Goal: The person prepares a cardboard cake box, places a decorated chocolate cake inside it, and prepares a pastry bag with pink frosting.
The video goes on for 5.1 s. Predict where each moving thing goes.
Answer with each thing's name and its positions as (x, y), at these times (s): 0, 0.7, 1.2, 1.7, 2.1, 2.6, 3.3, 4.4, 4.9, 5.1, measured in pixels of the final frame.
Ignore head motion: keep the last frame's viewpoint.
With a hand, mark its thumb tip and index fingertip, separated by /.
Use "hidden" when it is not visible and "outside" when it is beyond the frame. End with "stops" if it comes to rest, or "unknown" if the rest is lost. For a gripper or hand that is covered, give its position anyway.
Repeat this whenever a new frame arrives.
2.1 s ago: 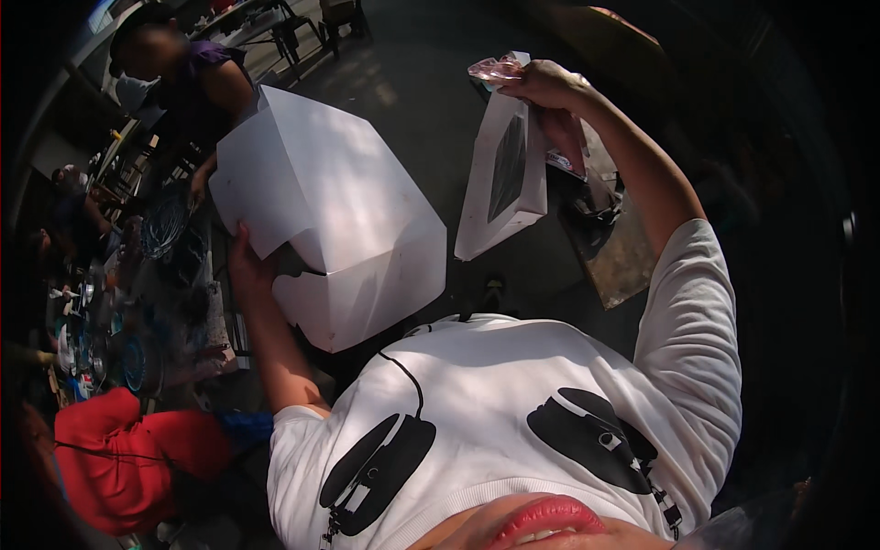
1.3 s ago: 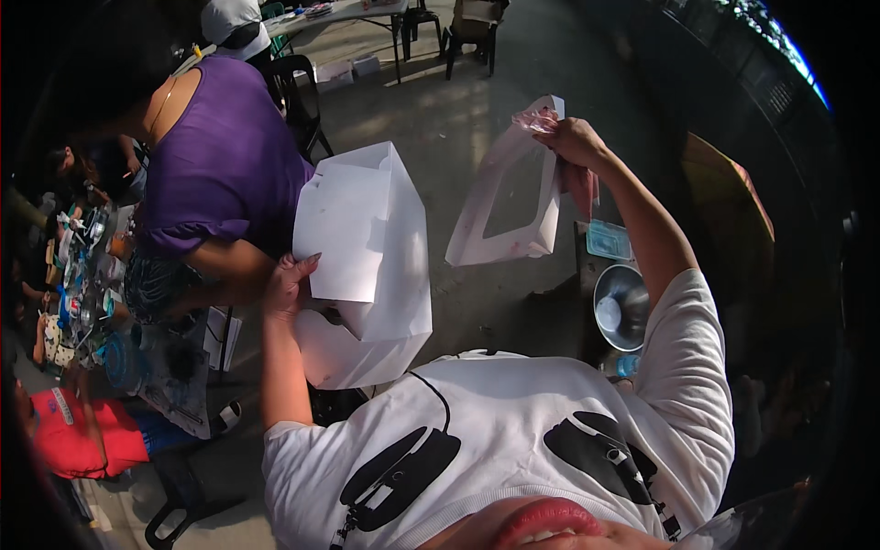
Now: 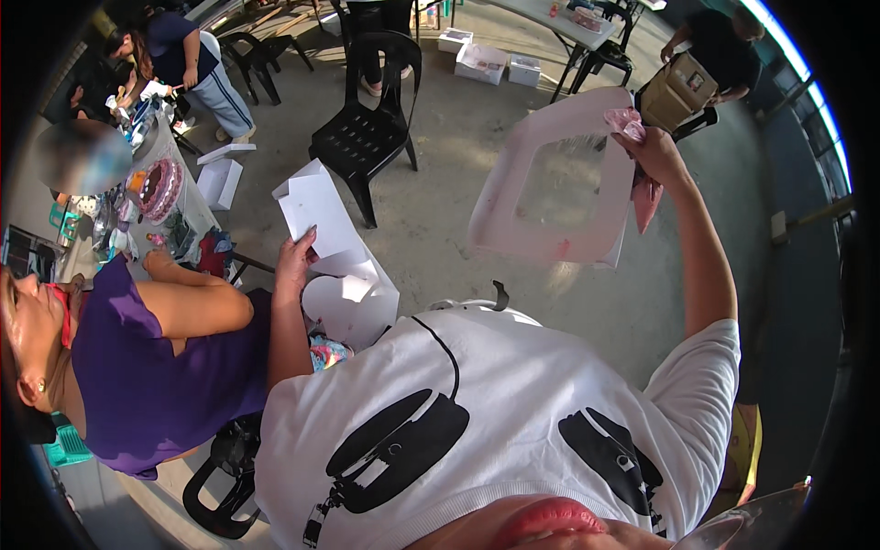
white cardboard cake box base: (337, 261) (306, 104) (334, 125) (342, 138) (355, 131) (354, 149) (363, 143) stops
white cake box lid with window: (557, 181) (513, 16) outside outside outside (307, 18) (274, 46) (279, 105) (286, 139) (285, 143)
bunch of pink frosting piping bags: (642, 172) outside outside outside outside outside outside (225, 42) (210, 60) (198, 74)
left hand: (313, 231)/(314, 228) (334, 108)/(324, 119) (376, 113)/(372, 120) (383, 119)/(382, 124) (394, 116)/(383, 118) (397, 127)/(382, 130) (318, 42)/(316, 51) (317, 61)/(317, 77) (300, 99)/(308, 112) (290, 110)/(300, 118)
right hand: (616, 135)/(635, 150) outside outside outside outside outside outside (215, 42)/(211, 48) (199, 63)/(196, 69) (191, 77)/(191, 81)

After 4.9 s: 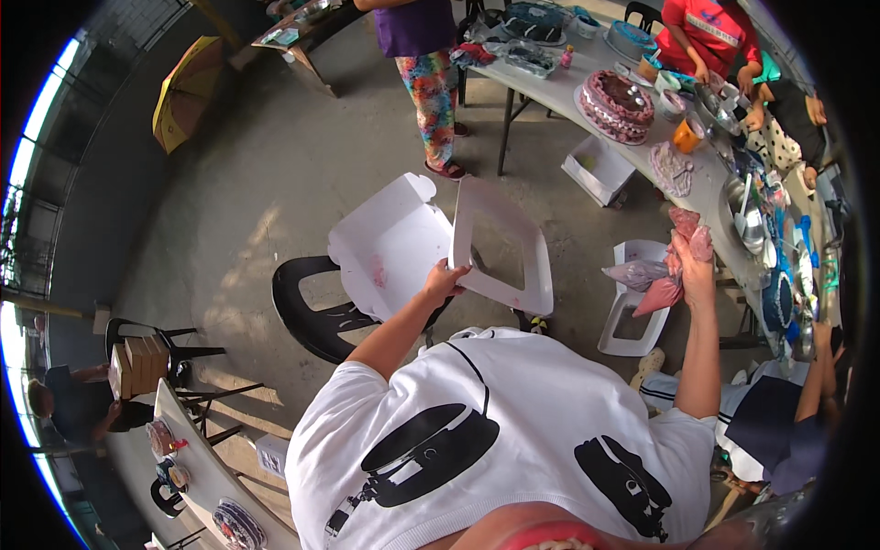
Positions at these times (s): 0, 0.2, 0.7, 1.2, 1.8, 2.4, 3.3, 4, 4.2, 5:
white cake box lid with window: (500, 247) (496, 251) (492, 245) (506, 253) (521, 222) stops
bunch of pink frosting piping bags: (667, 268) (676, 242) (681, 222) (686, 228) (672, 181) (656, 195) (671, 219) (673, 206) (670, 209) (564, 220)
chocolate cake with pink frosting: (616, 106) (616, 106) (616, 106) (616, 106) (616, 106) (616, 106) (609, 110) (601, 118) (584, 121) (378, 243)
left hand: (468, 266)/(459, 261) (483, 251)/(469, 252) (507, 222)/(490, 200) (502, 223)/(483, 217) (556, 102)/(553, 107) (553, 103)/(553, 106) (555, 119)/(567, 127) (554, 132)/(565, 133) (536, 140)/(546, 137) (354, 281)/(363, 272)
right hand: (676, 233)/(676, 225) (678, 217)/(677, 220) (678, 212)/(676, 203) (687, 208)/(687, 213) (681, 152)/(673, 153) (659, 170)/(655, 168) (678, 193)/(675, 191) (672, 185)/(664, 184) (664, 181)/(655, 184) (552, 186)/(547, 195)

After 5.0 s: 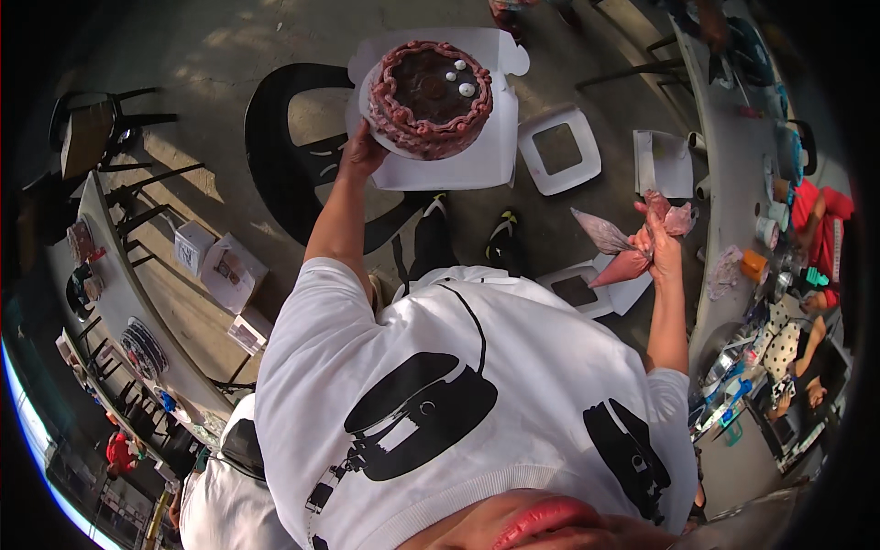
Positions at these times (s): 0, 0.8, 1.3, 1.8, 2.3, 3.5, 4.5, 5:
bunch of pink frosting piping bags: (633, 245) (613, 247) (614, 242) (631, 251) (639, 263) (636, 273) (583, 207) (631, 266)
chocolate cake with pink frosting: (428, 99) (438, 110) (438, 121) stops
left hand: (364, 117)/(381, 109) (377, 128)/(396, 127) (365, 132)/(384, 143) (374, 113)/(384, 113) (614, 312)/(636, 240) (651, 282)/(653, 271) (597, 188)/(603, 202) (631, 263)/(623, 264)
right hand: (654, 212)/(638, 206) (627, 218)/(615, 216) (629, 214)/(617, 211) (652, 226)/(641, 216) (646, 245)/(649, 226) (680, 289)/(673, 256) (634, 251)/(640, 229) (651, 287)/(678, 255)

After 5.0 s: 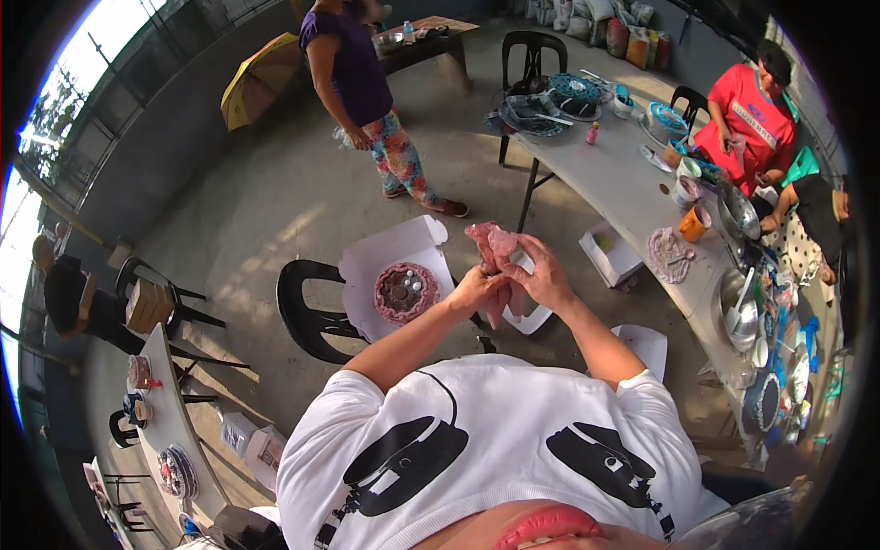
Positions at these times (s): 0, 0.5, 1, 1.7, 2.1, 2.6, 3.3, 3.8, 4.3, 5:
bunch of pink frosting piping bags: (500, 272) (526, 288) (541, 291) (495, 280) (466, 275) (395, 233) (405, 243) (402, 244) (399, 236) (525, 253)
left hand: (507, 274)/(509, 283) (546, 295)/(540, 305) (550, 305)/(549, 311) (511, 285)/(517, 279) (477, 270)/(488, 266) (393, 205)/(402, 218) (397, 211)/(416, 217) (393, 212)/(405, 219) (388, 204)/(400, 214) (532, 215)/(538, 234)
right hand: (508, 266)/(518, 240) (522, 273)/(520, 267) (541, 284)/(534, 273) (498, 268)/(489, 254) (457, 237)/(454, 234) (456, 233)/(459, 237) (438, 250)/(426, 271) (430, 268)/(435, 275) (444, 259)/(431, 270) (562, 299)/(540, 302)

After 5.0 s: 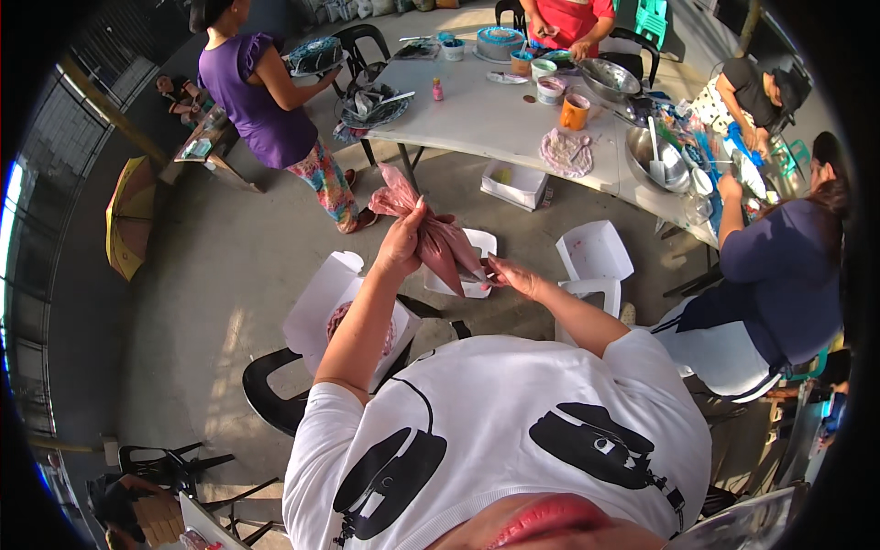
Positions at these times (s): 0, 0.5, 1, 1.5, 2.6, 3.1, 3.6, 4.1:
bunch of pink frosting piping bags: (433, 236) (486, 178) (478, 130) (489, 121) (489, 106) (494, 111) stops
left hand: (417, 201)/(434, 214) (481, 143)/(490, 155) (478, 107)/(484, 115) (496, 106)/(490, 118) (475, 110)/(457, 122) (434, 185)/(433, 194) (433, 256)/(434, 264) (426, 264)/(428, 272)
right hand: (491, 254)/(474, 268) (538, 216)/(518, 234) (519, 163)/(508, 183) (511, 145)/(502, 160) (510, 142)/(508, 141) (508, 116)/(515, 108) (503, 103)/(498, 102) (487, 108)/(491, 106)

